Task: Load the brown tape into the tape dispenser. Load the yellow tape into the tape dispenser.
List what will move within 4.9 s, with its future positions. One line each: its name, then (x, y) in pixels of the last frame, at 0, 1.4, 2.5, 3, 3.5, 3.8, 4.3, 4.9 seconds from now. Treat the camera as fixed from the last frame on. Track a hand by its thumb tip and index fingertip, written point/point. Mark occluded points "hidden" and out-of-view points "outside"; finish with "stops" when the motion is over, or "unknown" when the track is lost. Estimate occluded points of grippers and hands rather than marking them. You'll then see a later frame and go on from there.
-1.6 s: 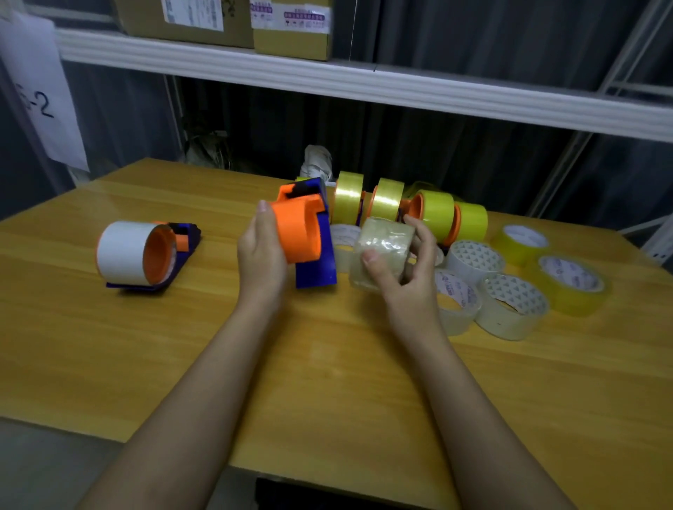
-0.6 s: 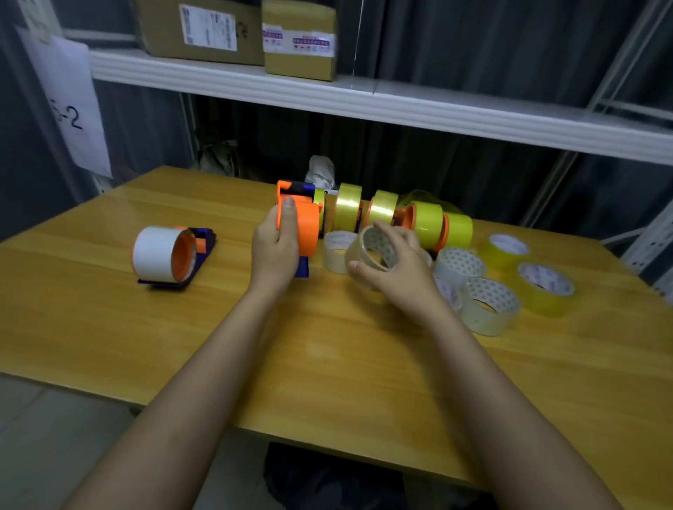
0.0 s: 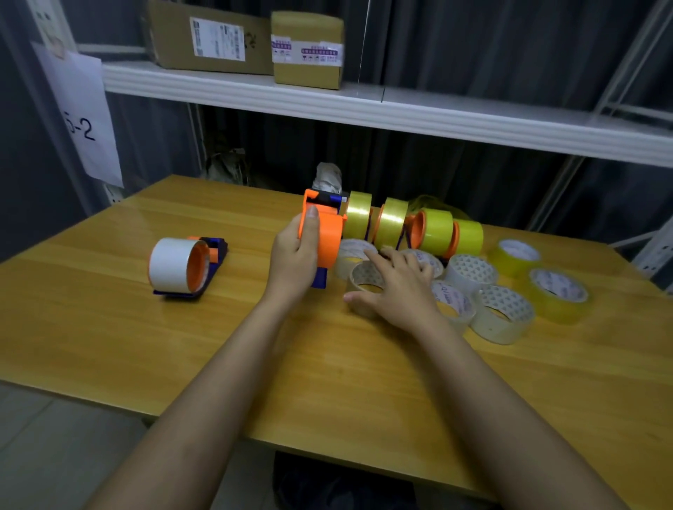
orange and blue tape dispenser: (324, 233) (511, 201) (462, 181) (379, 206) (391, 193) (388, 190) (396, 195) (392, 200)
yellow tape roll: (515, 258) (514, 254) (506, 201) (425, 208) (422, 197) (415, 203) (409, 209) (401, 208)
left hand: (313, 208)/(327, 239) (518, 175)/(507, 202) (446, 143)/(461, 179) (358, 174)/(374, 206) (385, 168)/(397, 192) (385, 169)/(400, 179) (401, 178)/(413, 186) (394, 171)/(413, 178)
right hand: (344, 289)/(365, 245) (496, 253)/(515, 223) (491, 194)/(524, 163) (437, 183)/(431, 179) (431, 174)/(419, 175) (421, 175)/(407, 178) (412, 176)/(408, 176) (404, 175)/(392, 173)

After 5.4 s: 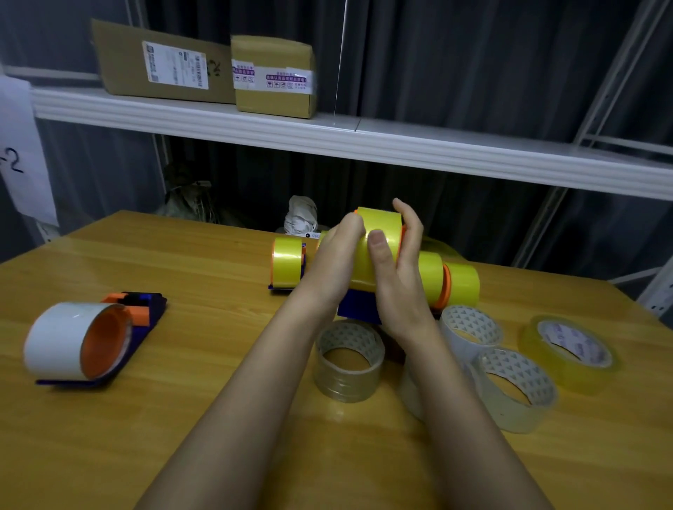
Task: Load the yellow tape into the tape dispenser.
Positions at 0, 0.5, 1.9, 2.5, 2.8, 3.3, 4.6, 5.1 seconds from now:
orange and blue tape dispenser: (367, 263) (356, 259) (351, 260) (354, 261) stops
yellow tape roll: (374, 247) (357, 245) stops
left hand: (368, 220)/(380, 240) (345, 221)/(358, 227) (351, 219)/(356, 237) (353, 217)/(353, 233) (355, 216)/(354, 233) (351, 217)/(352, 234) (351, 222)/(356, 235) (350, 230)/(353, 236)
right hand: (365, 226)/(386, 196) (355, 262)/(379, 196) (368, 245)/(372, 212) (358, 265)/(376, 206) (355, 270)/(371, 207) (360, 260)/(378, 199) (350, 276)/(372, 208) (351, 276)/(374, 206)

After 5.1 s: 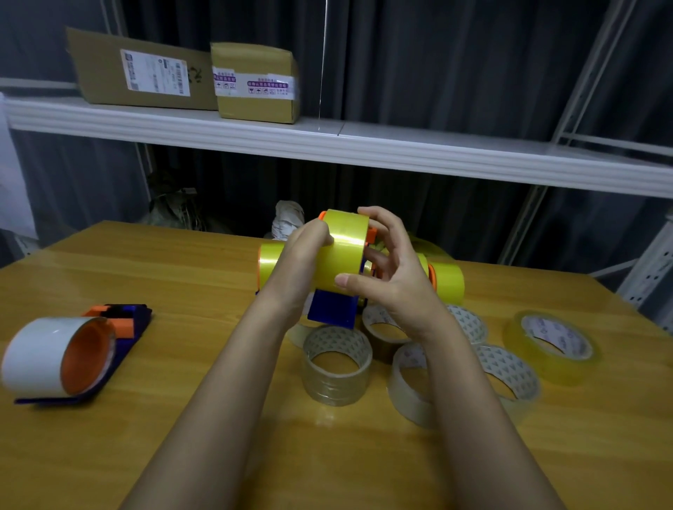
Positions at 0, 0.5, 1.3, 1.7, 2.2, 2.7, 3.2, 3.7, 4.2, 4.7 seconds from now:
orange and blue tape dispenser: (340, 265) (338, 264) (314, 213) (313, 215) (308, 218) (310, 216) (315, 221) (320, 225) (329, 235) (318, 227)
yellow tape roll: (341, 250) (339, 248) (355, 228) (352, 230) (348, 230) (348, 231) (348, 233) (353, 237) (353, 246) (333, 247)
left hand: (331, 235)/(335, 240) (336, 214)/(355, 231) (364, 255)/(369, 235) (363, 257)/(371, 229) (354, 256)/(362, 238) (363, 257)/(366, 235) (355, 244)/(367, 215) (359, 248)/(368, 221) (358, 246)/(368, 229) (344, 236)/(328, 250)
right hand: (334, 280)/(355, 210) (332, 277)/(354, 208) (355, 241)/(359, 228) (372, 230)/(367, 224) (352, 242)/(353, 229) (372, 227)/(364, 220) (363, 234)/(364, 214) (381, 226)/(371, 217) (390, 225)/(378, 218) (367, 246)/(361, 235)

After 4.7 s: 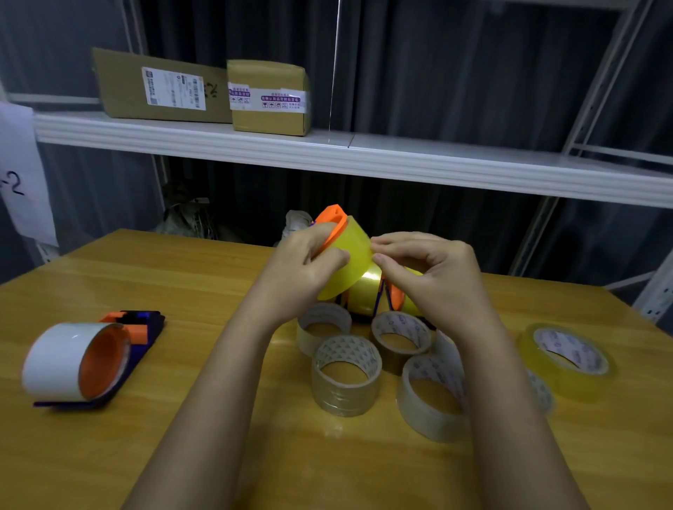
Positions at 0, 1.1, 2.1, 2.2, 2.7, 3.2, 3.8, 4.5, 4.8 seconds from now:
orange and blue tape dispenser: (329, 238) (324, 235) (324, 238) (323, 238) (328, 249) (324, 248) (332, 268) stops
yellow tape roll: (344, 258) (338, 256) (339, 255) (338, 256) (343, 260) (337, 258) (347, 274) (341, 273) (347, 277)
left hand: (355, 246)/(339, 260) (346, 243)/(329, 257) (346, 242)/(334, 255) (347, 243)/(334, 254) (350, 240)/(340, 251) (346, 238)/(340, 251) (357, 257)/(339, 271) (353, 251)/(343, 267) (360, 255)/(351, 273)
right hand: (378, 256)/(371, 246) (369, 256)/(365, 244) (366, 255)/(362, 245) (367, 253)/(363, 244) (373, 242)/(368, 245) (365, 252)/(362, 246) (385, 243)/(379, 248) (362, 251)/(359, 237) (367, 250)/(364, 251)

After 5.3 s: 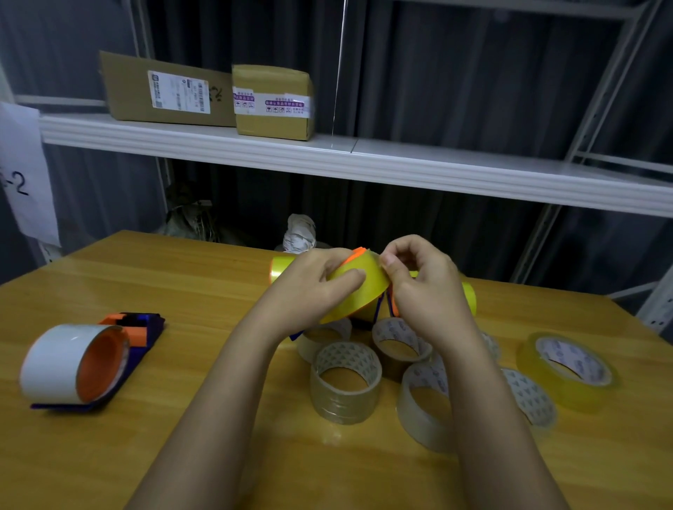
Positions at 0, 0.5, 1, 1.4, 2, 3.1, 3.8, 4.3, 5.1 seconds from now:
orange and blue tape dispenser: (343, 277) (346, 269) (354, 273) (366, 266) (370, 260) (380, 265) (368, 262) (374, 257) (374, 261)
yellow tape roll: (354, 287) (354, 281) (358, 283) (360, 283) (361, 281) (357, 286) (347, 278) stops
left hand: (367, 271)/(367, 288) (372, 259)/(376, 279) (391, 266)/(369, 287) (393, 263)/(361, 294) (387, 273)/(368, 298) (362, 261)/(356, 277) (373, 252)/(348, 266) (365, 251)/(348, 262) (367, 262)/(348, 273)
right hand: (386, 251)/(379, 258) (394, 236)/(370, 252) (393, 246)/(386, 255) (402, 241)/(398, 252) (405, 243)/(399, 251) (405, 241)/(409, 246) (396, 246)/(398, 249) (405, 238)/(404, 246) (405, 241)/(406, 249)

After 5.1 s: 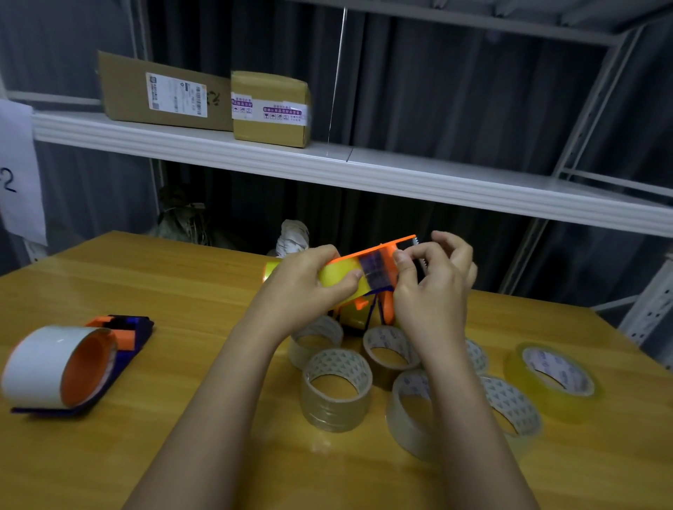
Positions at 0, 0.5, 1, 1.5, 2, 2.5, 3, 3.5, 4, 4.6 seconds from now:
left hand: (360, 270)/(342, 280) (368, 274)/(340, 275) (359, 276)/(350, 279) (349, 263)/(340, 269) (348, 261)/(342, 263) (352, 262)/(344, 264) (347, 260)/(342, 266) (349, 259)/(342, 262) (351, 259)/(341, 262) (358, 266)/(349, 268)
right hand: (398, 250)/(399, 257) (401, 250)/(400, 257) (418, 251)/(413, 256) (408, 252)/(407, 261) (411, 252)/(410, 261) (414, 251)/(412, 263) (409, 260)/(410, 269) (411, 257)/(412, 268) (413, 250)/(409, 261) (418, 246)/(417, 255)

